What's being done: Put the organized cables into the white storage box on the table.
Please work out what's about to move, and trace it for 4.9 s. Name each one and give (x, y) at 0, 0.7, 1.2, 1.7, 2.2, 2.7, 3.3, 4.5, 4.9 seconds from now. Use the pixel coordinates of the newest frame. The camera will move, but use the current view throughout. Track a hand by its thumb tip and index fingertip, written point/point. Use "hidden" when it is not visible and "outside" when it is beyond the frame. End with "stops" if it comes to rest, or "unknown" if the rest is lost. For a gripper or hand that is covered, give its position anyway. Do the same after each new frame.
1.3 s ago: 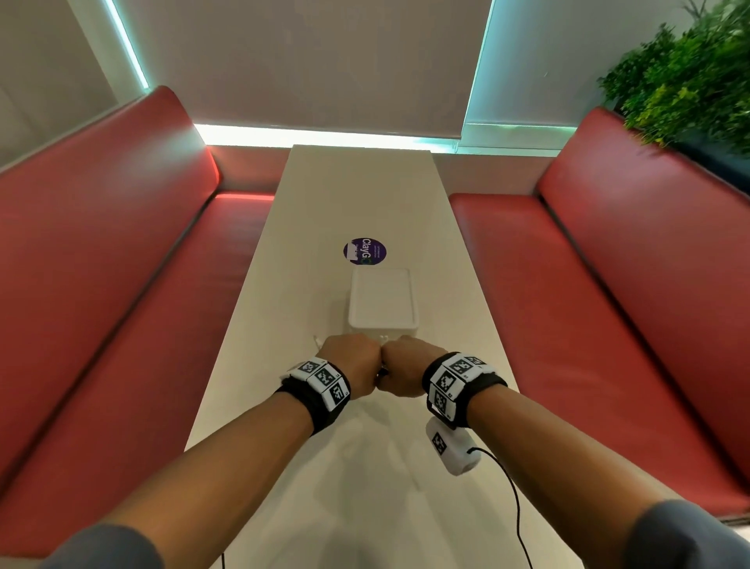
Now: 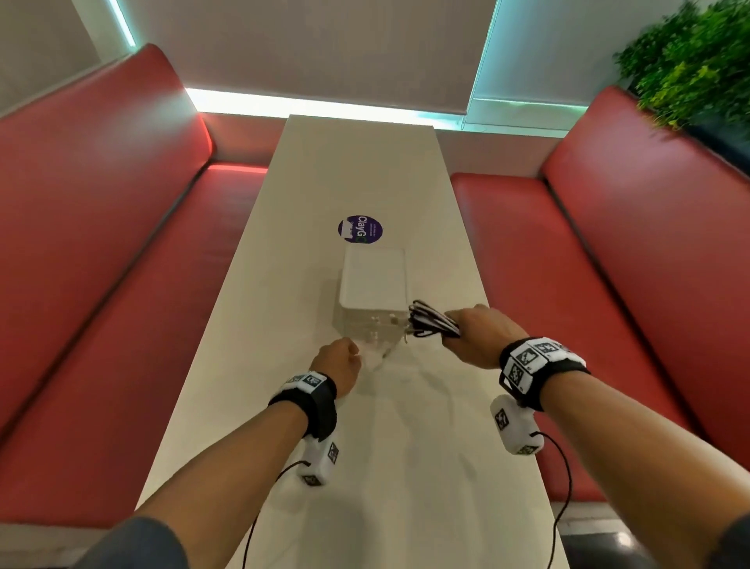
bundle of black and white cables: (432, 320) (386, 292) (384, 288) (382, 287) (383, 290) (390, 335) (367, 344) (361, 350) (367, 357)
clear plastic drawer: (373, 333) (368, 318) (370, 333) (370, 333) (371, 357) (362, 357) stops
left hand: (357, 356)/(355, 356) (374, 327)/(376, 342) (363, 350)/(356, 364) (352, 334)/(342, 334) (335, 361)/(327, 366) (353, 290)/(350, 275) stops
right hand: (448, 336)/(452, 340) (398, 310)/(398, 313) (396, 305)/(397, 309) (393, 305)/(394, 308) (397, 306)/(398, 309) (407, 340)/(416, 339) (374, 359)/(382, 365) (365, 355)/(382, 347) (385, 352)/(396, 347)

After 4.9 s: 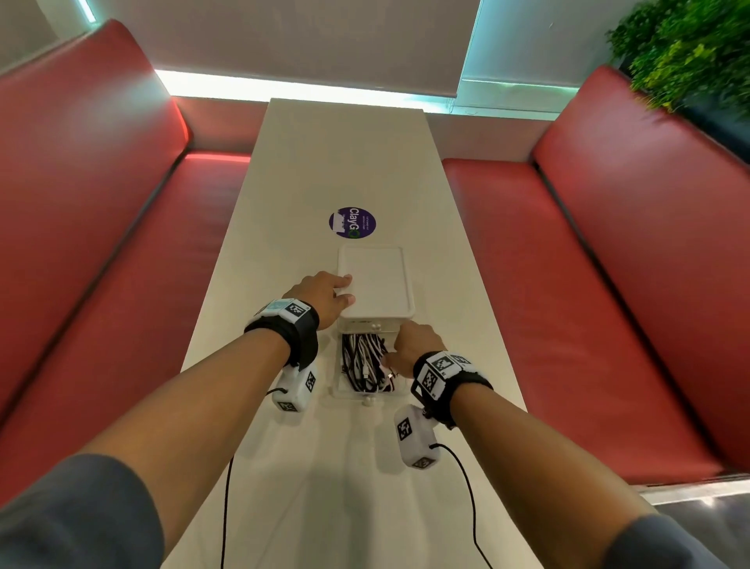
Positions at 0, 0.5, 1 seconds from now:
bundle of black and white cables: (367, 361) (369, 360) (369, 341)
clear plastic drawer: (368, 366) (370, 364) (372, 342)
right hand: (386, 356)/(398, 350) (386, 346)/(404, 386) (387, 342)/(390, 353)

